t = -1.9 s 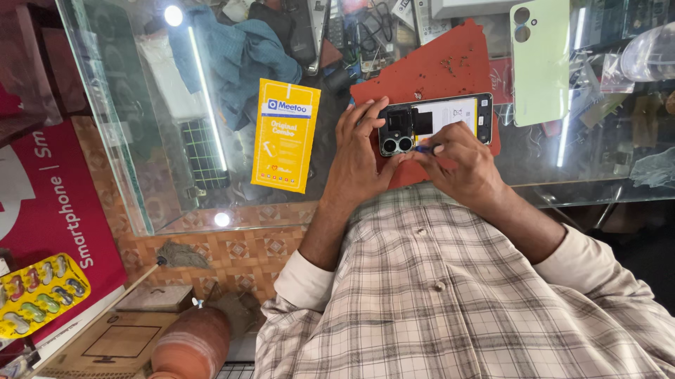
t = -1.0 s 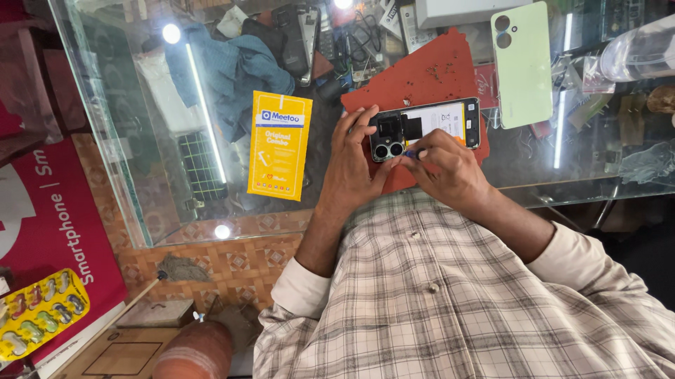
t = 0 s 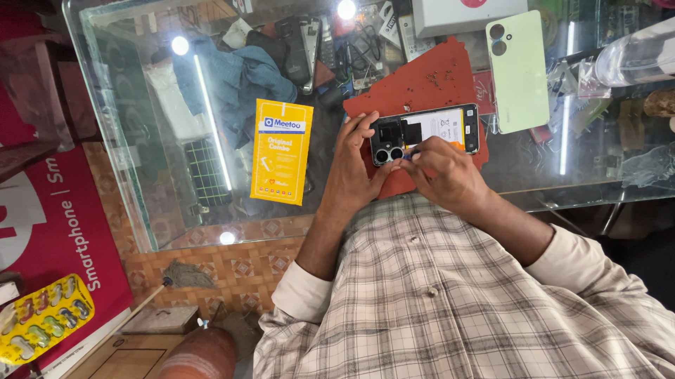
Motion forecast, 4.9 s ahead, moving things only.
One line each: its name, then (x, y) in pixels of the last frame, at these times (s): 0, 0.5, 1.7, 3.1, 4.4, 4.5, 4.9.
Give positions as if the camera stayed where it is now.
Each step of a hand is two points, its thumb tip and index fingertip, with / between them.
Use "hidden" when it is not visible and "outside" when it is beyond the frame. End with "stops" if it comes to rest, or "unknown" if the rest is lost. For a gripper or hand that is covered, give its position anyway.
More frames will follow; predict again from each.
smartphone with open back: (425, 135) (437, 133) (439, 134) (437, 132) (460, 136) (448, 131) (455, 157)
blue precision screwdriver: (410, 157) (532, 75) (591, 71) (508, 108) stops
phone back cover, light green outside and grey inside: (518, 72) (515, 64) (561, 50) (523, 56) stops
small SIM card tray: hidden hidden hidden hidden (396, 142) (388, 137) (413, 134)
left hand: (400, 162)/(370, 131) (413, 169)/(381, 130) (414, 170)/(388, 132) (394, 160)/(397, 153) (379, 149)/(378, 134) (373, 142)/(372, 127) (398, 142)/(395, 132)
right hand: (403, 162)/(421, 152) (503, 95)/(532, 75) (587, 85)/(595, 69) (498, 116)/(500, 109) (507, 124)/(437, 106) (487, 115)/(429, 97) (473, 134)/(443, 129)

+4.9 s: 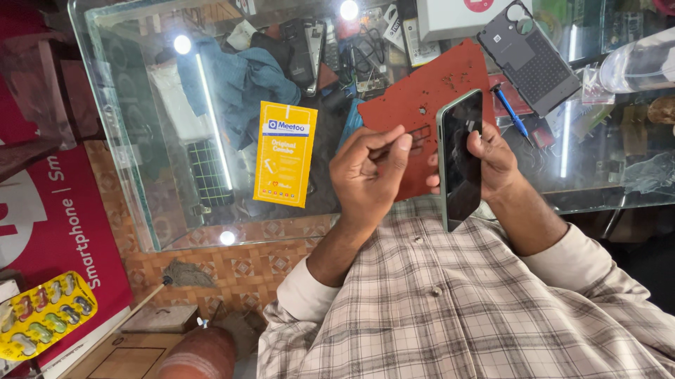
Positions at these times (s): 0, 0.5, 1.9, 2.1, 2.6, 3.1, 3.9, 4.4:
smartphone with open back: (460, 158) (461, 160) (464, 158) (464, 158) (457, 159) (452, 174) (453, 185) (438, 153)
left hand: (404, 143)/(401, 133) (408, 145)/(408, 135) (409, 154)/(415, 141) (411, 154)/(417, 139) (413, 154)/(421, 139) (420, 164)/(432, 122) (426, 174)/(437, 124) (370, 128)/(382, 99)
right hand: (479, 135)/(448, 131) (478, 137)/(448, 128) (481, 135)/(454, 126) (480, 135)/(452, 126) (466, 140)/(441, 126) (464, 155)/(436, 142) (463, 156)/(435, 157) (446, 161)/(449, 143)

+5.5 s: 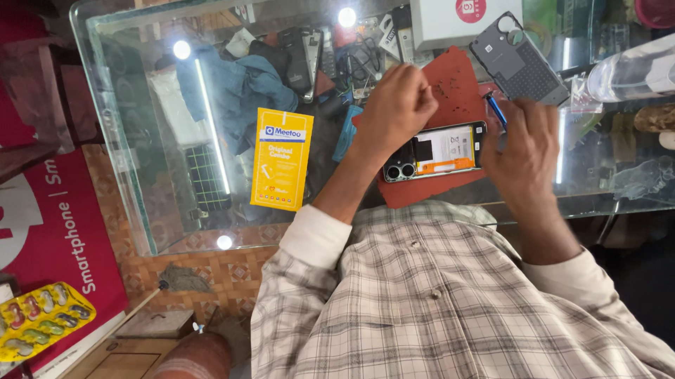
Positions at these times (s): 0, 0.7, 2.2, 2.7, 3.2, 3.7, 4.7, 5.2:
blue precision screwdriver: (498, 112) (456, 164) (421, 154) (424, 149) (419, 146) (418, 142) (521, 131) (511, 131)
left hand: (430, 94)/(420, 90) (403, 176)/(374, 161) (395, 163)/(399, 146) (415, 184)/(383, 136) (411, 182)/(389, 129) (412, 181)/(388, 127) (435, 84)/(434, 85) (427, 94)/(420, 87)
right hand: (493, 123)/(497, 111) (453, 167)/(500, 151) (425, 158)/(439, 152) (413, 152)/(435, 141) (417, 157)/(431, 140) (414, 159)/(436, 139) (499, 143)/(552, 133) (495, 136)/(547, 132)

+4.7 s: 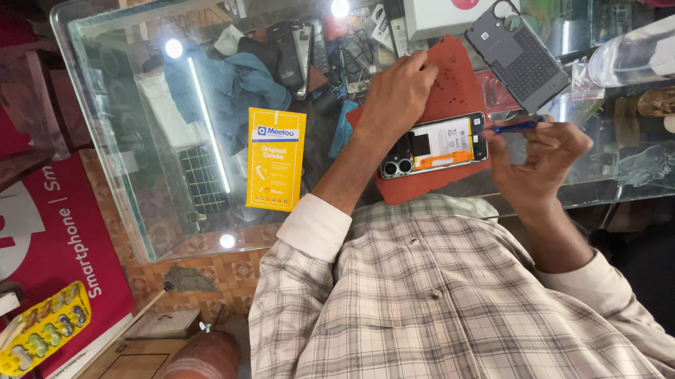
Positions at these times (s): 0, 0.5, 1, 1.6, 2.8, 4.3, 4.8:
blue precision screwdriver: (514, 126) (501, 128) (436, 165) (408, 162) (382, 134) (467, 97) (565, 118)
left hand: (425, 80)/(424, 80) (416, 90)/(409, 84) (388, 164)/(365, 154) (387, 160)/(363, 152) (402, 184)/(366, 128) (390, 129)/(382, 113) (428, 88)/(425, 89)
right hand: (492, 138)/(545, 127) (488, 133)/(540, 128) (426, 168)/(469, 164) (405, 168)/(421, 159) (378, 141)/(392, 122) (445, 103)/(498, 92) (526, 122)/(605, 121)

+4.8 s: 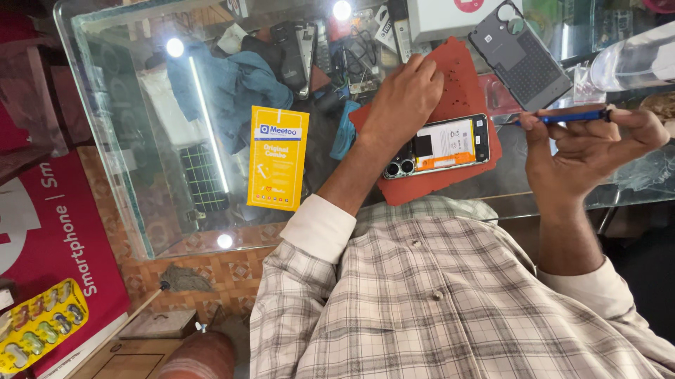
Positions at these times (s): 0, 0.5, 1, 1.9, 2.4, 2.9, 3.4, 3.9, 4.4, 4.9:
blue precision screwdriver: (570, 117) (481, 148) (445, 170) (420, 126) (422, 121) (417, 123) (418, 124) (418, 126) (422, 126) (420, 131)
left hand: (431, 86)/(429, 87) (395, 148)/(380, 137) (401, 170)/(381, 158) (387, 140)/(392, 124) (413, 197)/(367, 132) (399, 192)/(358, 135) (404, 176)/(374, 135) (408, 174)/(377, 137) (409, 175)/(377, 133) (407, 176)/(383, 128)
right hand: (530, 120)/(609, 120) (460, 151)/(519, 146) (431, 173)/(478, 170) (421, 135)/(434, 124) (408, 126)/(436, 106) (412, 130)/(433, 114) (412, 136)/(434, 115) (407, 133)/(427, 122) (411, 128)/(433, 119) (406, 132)/(430, 128)

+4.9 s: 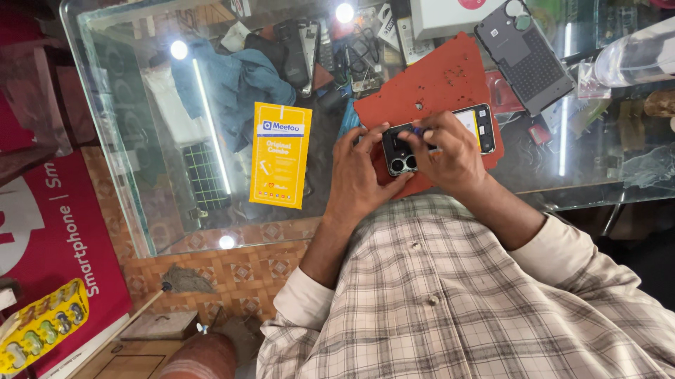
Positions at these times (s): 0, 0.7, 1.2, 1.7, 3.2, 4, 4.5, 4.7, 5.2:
blue precision screwdriver: (420, 132) (527, 104) (567, 124) (502, 150) (398, 155) (390, 151) (389, 161) (386, 167) (480, 130)
left hand: (408, 177)/(384, 129) (444, 75)/(443, 67) (449, 76)/(440, 74) (385, 164)/(368, 154) (373, 169)/(368, 151) (405, 178)/(375, 131) (397, 178)/(377, 131) (398, 175)/(377, 129) (396, 117)/(398, 107)
right hand: (407, 133)/(430, 129) (505, 102)/(562, 104) (534, 121)/(601, 124) (479, 147)/(548, 145) (400, 159)/(410, 154) (389, 163)/(399, 151) (388, 174)/(388, 161) (386, 175)/(394, 164) (451, 132)/(512, 123)

